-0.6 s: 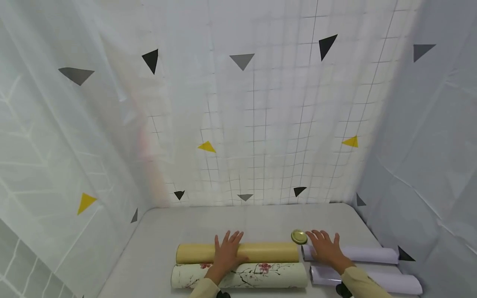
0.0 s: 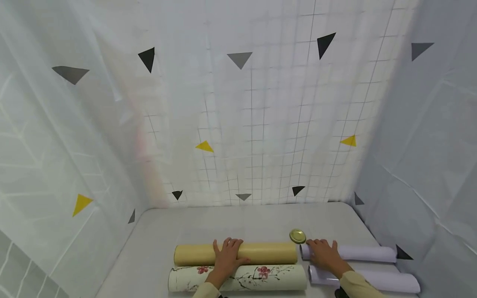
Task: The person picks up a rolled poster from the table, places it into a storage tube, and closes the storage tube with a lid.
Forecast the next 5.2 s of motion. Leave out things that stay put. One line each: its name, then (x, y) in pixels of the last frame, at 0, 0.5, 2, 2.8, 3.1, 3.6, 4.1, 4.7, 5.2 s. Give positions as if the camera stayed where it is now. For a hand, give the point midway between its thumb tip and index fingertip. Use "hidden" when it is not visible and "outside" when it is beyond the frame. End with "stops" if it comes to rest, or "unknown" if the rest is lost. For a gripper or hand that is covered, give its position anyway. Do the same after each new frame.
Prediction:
rolled white poster: (348, 253) (349, 254) (335, 245) (328, 244) (328, 244) (329, 243) (327, 244) (325, 243) (323, 242)
right hand: (314, 250) (314, 251) (301, 241) (307, 242) (325, 245) (331, 245) (325, 245) (319, 244) (313, 243)

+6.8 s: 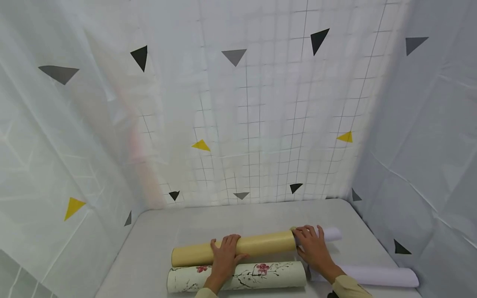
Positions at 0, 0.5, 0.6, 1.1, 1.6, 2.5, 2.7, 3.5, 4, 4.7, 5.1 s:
rolled white poster: (318, 236) (316, 237) (309, 238) (314, 239) (309, 239) (301, 238) (300, 238) (298, 241) hidden hidden hidden
right hand: (300, 240) (308, 238) (312, 237) (329, 240) (322, 239) (307, 238) (305, 239) (299, 242) (297, 242) (296, 239) (304, 239)

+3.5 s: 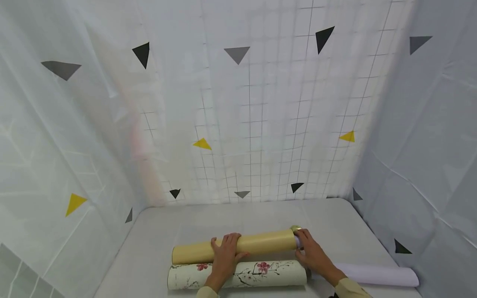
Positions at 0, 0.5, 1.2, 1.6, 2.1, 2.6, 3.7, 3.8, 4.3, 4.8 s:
round gold lid: (296, 228) (296, 228) (296, 228) (297, 232) (298, 232) (300, 242) (304, 246) (305, 246) (302, 242) (299, 242)

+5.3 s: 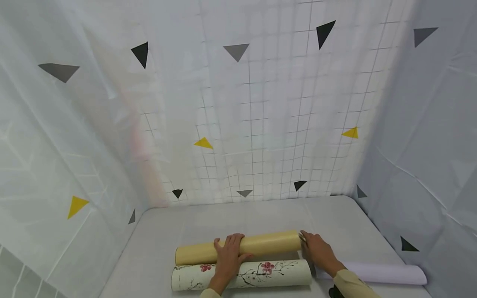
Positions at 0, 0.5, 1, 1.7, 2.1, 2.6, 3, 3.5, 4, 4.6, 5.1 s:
right hand: (307, 238) (304, 232) (299, 229) (298, 230) (294, 227) (290, 228) (291, 228) (290, 229) (291, 230) (292, 235) (291, 237)

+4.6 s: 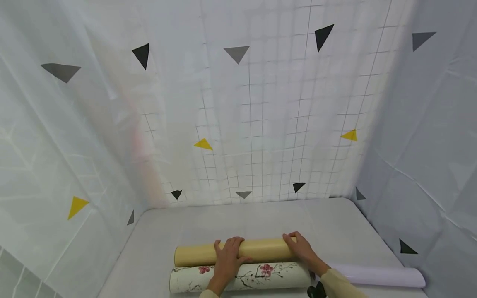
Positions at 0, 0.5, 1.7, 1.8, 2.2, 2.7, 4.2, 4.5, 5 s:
rolled white poster: (369, 276) (369, 276) (369, 276) (369, 276) (369, 276) (369, 276) (361, 273) (358, 271) (355, 272)
left hand: (254, 250) (254, 251) (262, 255) (265, 259) (270, 275) (268, 276) (268, 278) (268, 275) (267, 273)
right hand: (291, 237) (290, 238) (290, 237) (289, 237) (290, 236) (300, 232) (314, 265) (309, 264) (308, 263)

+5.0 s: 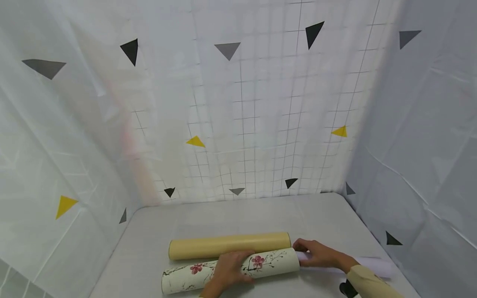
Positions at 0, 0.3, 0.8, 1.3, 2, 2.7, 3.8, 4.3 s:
rolled white poster: (344, 264) (344, 264) (343, 266) (341, 264) (329, 263) (320, 259) (319, 260) (313, 259)
right hand: (299, 257) (300, 256) (329, 260) (333, 267) (315, 265) (301, 261) (337, 261) (325, 260)

